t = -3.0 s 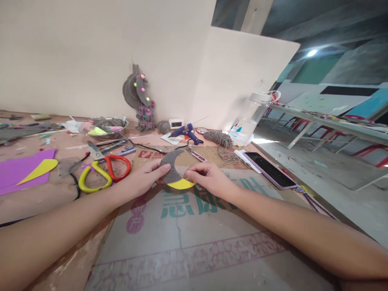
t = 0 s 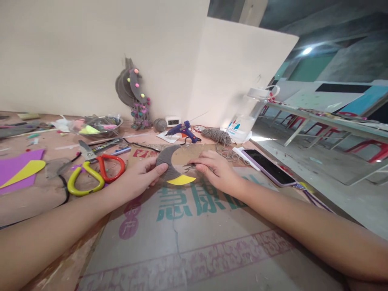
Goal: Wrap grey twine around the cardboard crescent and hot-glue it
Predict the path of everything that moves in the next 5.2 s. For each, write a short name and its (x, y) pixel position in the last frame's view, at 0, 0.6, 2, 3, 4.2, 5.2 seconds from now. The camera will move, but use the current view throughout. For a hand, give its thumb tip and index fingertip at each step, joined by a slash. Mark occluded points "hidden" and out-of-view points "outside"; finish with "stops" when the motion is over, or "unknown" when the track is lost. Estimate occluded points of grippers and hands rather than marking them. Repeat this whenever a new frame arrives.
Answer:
small pink thread snips: (190, 167) (189, 171) (197, 157) stops
left hand: (168, 166)/(160, 178) (168, 166)/(164, 178) (169, 166)/(160, 179) (169, 169)/(163, 180) (169, 165)/(167, 171) (163, 162)/(160, 169)
right hand: (197, 166)/(190, 164) (195, 170)/(187, 169) (187, 172)/(182, 166) (190, 168)/(186, 171) (186, 176)/(185, 171) (184, 178)/(182, 178)

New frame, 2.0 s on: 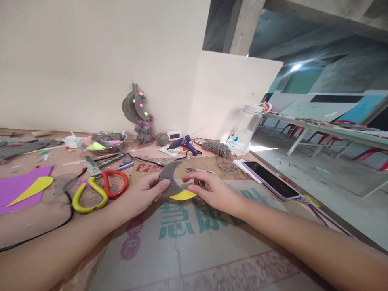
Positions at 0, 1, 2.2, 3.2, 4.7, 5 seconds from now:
small pink thread snips: (198, 171) (198, 171) (198, 171) (198, 171) (177, 195) (177, 196)
left hand: (171, 181)/(162, 194) (171, 184)/(165, 195) (170, 181)/(168, 187) (165, 177)/(162, 184) (169, 180)/(165, 188) (170, 179)/(166, 187)
right hand: (188, 187)/(183, 181) (191, 182)/(187, 186) (187, 191)/(187, 186) (185, 193)/(184, 193) (180, 200)/(180, 188) (179, 203)/(178, 192)

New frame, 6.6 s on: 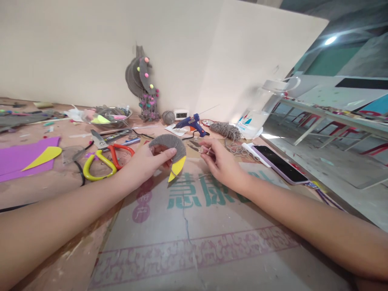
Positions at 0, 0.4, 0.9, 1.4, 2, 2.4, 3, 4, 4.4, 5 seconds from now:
twine-wrapped yellow crescent: (176, 152) (174, 153) (174, 152) (175, 152) (172, 150) stops
small pink thread snips: (199, 149) (194, 155) (200, 155) stops
blue hot glue gun: (192, 123) (192, 123) (192, 123) (193, 122) (205, 115) (212, 151) (206, 162) stops
left hand: (177, 150)/(176, 154) (174, 150)/(172, 156) (174, 150)/(169, 159) (174, 149)/(169, 158) (172, 146)/(165, 157) (169, 146)/(165, 154) stops
right hand: (204, 155)/(200, 146) (200, 156)/(196, 153) (211, 148)/(205, 146) (193, 130)/(194, 122) (199, 123)/(199, 127) (202, 159)/(204, 162) (198, 170)/(199, 166) stops

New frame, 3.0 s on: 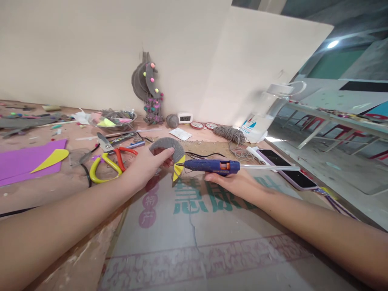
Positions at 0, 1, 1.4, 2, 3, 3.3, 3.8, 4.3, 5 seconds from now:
blue hot glue gun: (212, 167) (210, 167) (210, 167) (211, 167) (214, 162) (215, 161) (215, 159) (215, 158) (232, 129)
right hand: (204, 175)/(205, 170) (202, 175)/(203, 168) (202, 175)/(204, 170) (202, 174)/(205, 170) (206, 170)/(210, 169) (208, 168)/(211, 168) (208, 166)/(207, 160) (208, 165)/(205, 159) (223, 135)/(218, 137)

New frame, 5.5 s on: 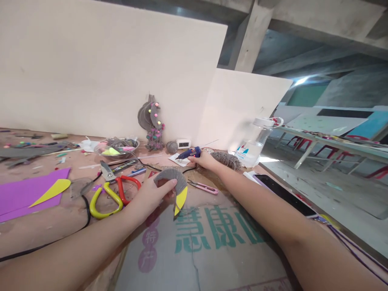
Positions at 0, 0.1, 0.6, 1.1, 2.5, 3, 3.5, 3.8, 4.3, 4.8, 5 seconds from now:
twine-wrapped yellow crescent: (179, 184) (179, 185) (178, 183) (180, 187) (184, 193) (186, 193) (185, 189) stops
left hand: (178, 180)/(175, 185) (178, 180)/(175, 185) (177, 179)/(174, 187) (179, 183)/(176, 190) (182, 189)/(177, 197) (184, 192)/(179, 200) (184, 191)/(176, 202) (184, 190)/(176, 202) (184, 191)/(176, 205) (182, 187)/(175, 200) (182, 187)/(174, 200)
right hand: (190, 157)/(194, 157) (189, 159)/(194, 158) (195, 187)/(197, 190) (192, 198)/(192, 202) (195, 192)/(194, 196) (195, 189)/(193, 194) (200, 182)/(197, 185) (194, 197)/(193, 195) (195, 194)/(195, 197) (205, 179)/(201, 175) (202, 187)/(200, 182)

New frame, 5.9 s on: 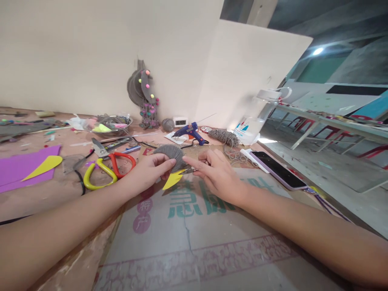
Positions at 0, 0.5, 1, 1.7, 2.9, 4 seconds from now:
small pink thread snips: (187, 171) (188, 170) (187, 171) (200, 145) (196, 155) (196, 155)
left hand: (177, 160)/(169, 172) (177, 161)/(169, 173) (178, 161)/(169, 173) (178, 161)/(169, 173) (178, 161)/(170, 174) (185, 180)/(171, 182)
right hand: (197, 171)/(185, 159) (199, 169)/(186, 159) (196, 170)/(183, 162) (207, 150)/(198, 137) (188, 169)/(189, 172) (191, 164)/(194, 174)

